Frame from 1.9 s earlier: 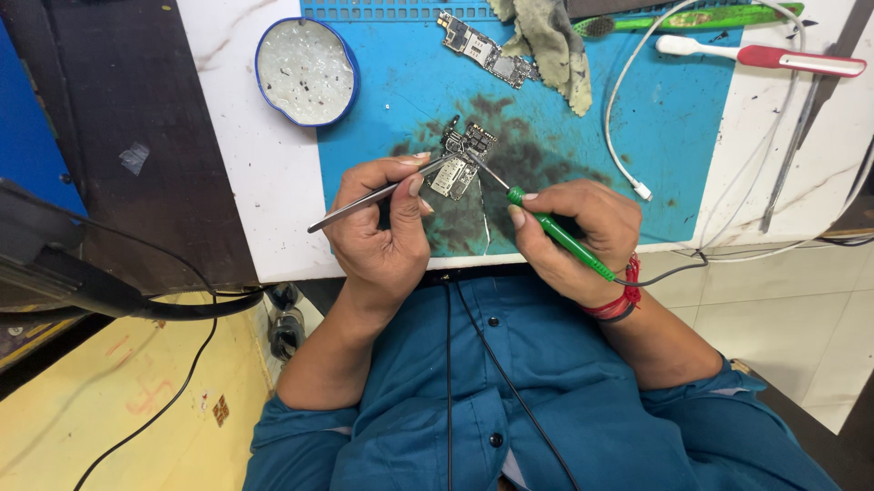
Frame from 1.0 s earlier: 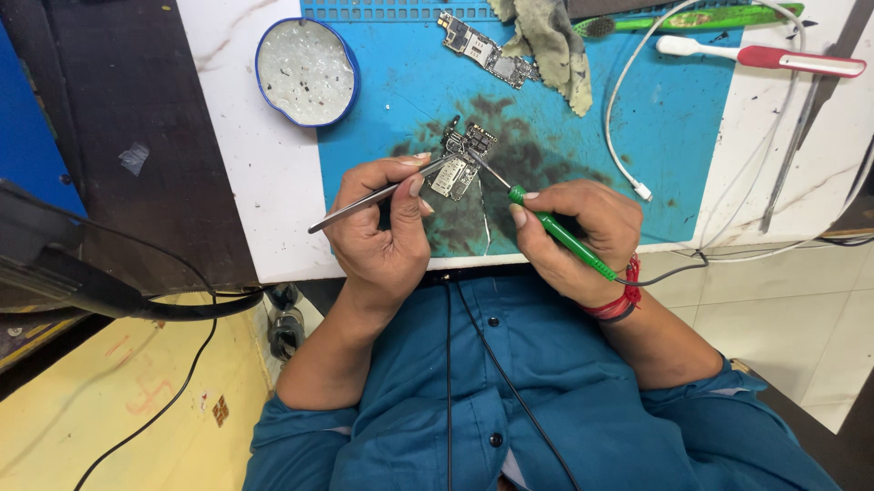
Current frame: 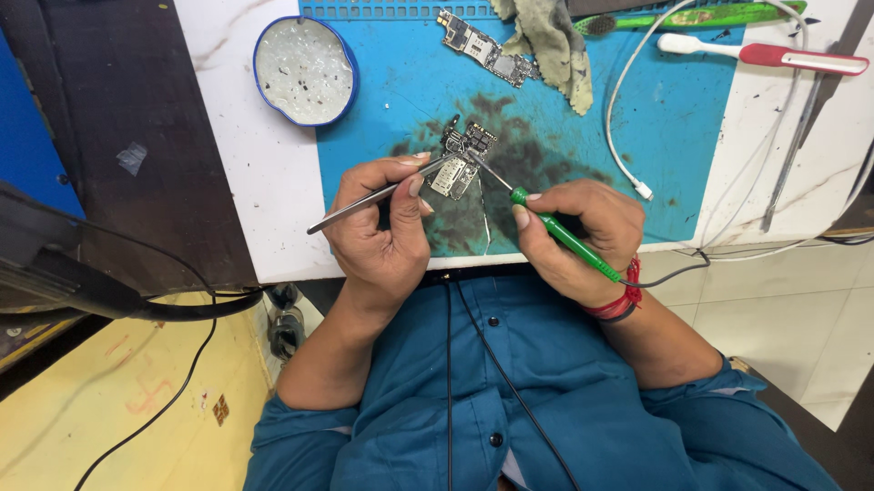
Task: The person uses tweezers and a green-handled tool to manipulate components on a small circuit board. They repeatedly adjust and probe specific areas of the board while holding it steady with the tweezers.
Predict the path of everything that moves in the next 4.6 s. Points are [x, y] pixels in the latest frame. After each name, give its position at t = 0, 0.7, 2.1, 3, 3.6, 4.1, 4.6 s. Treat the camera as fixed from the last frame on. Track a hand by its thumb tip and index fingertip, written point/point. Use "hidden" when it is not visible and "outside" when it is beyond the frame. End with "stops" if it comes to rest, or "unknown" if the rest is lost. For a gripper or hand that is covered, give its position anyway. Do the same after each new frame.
metal tweezers: [380, 195] [380, 195] [380, 195] [389, 203] [395, 207] [392, 209] [372, 214]
green-handled soldering iron: [544, 217] [542, 217] [546, 217] [796, 80] [708, 108] [630, 133] [558, 155]
left hand: [415, 176]/[409, 167] [414, 177]/[410, 167] [414, 176]/[408, 167] [425, 193]/[422, 183] [433, 199]/[426, 187] [426, 203]/[425, 189] [404, 199]/[396, 185]
right hand: [523, 209]/[537, 202] [522, 209]/[533, 200] [525, 207]/[537, 201] [743, 56]/[830, 30] unknown

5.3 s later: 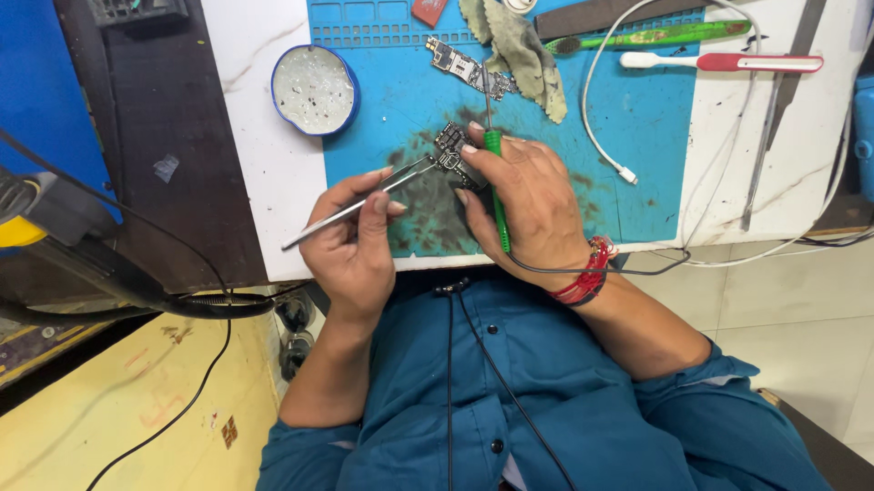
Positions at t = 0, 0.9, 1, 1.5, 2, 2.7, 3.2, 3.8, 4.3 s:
metal tweezers: [359, 205] [368, 179] stops
green-handled soldering iron: [494, 161] [538, 213] [534, 210] [525, 207] stops
left hand: [382, 192]/[378, 174] [398, 167]/[397, 157] stops
right hand: [468, 196]/[470, 150] [515, 203]/[529, 193] [512, 202]/[525, 194] [503, 197]/[513, 189] stops

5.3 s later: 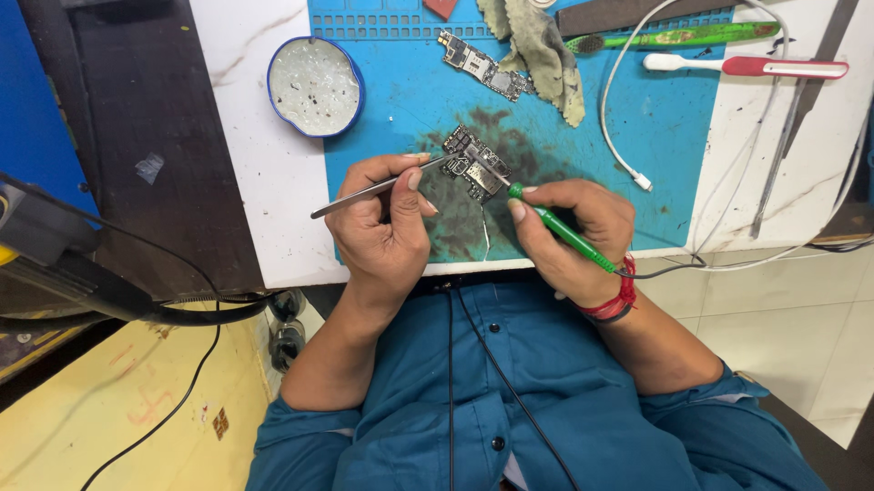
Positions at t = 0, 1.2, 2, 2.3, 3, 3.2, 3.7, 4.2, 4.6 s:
green-handled soldering iron: [541, 211] [541, 207] [538, 209] [551, 207] [530, 159] [540, 155] [546, 163] [533, 209] [530, 208]
small black circuit board with metal shield: [474, 164] [474, 164] [474, 164] [474, 164] [480, 149] stops
right hand: [519, 203]/[529, 194] [520, 199]/[533, 189] [518, 200]/[531, 191] [522, 202]/[530, 186] [527, 172]/[505, 136] [519, 161]/[512, 130] [519, 187]/[547, 141] [509, 197]/[525, 192] [506, 197]/[522, 193]

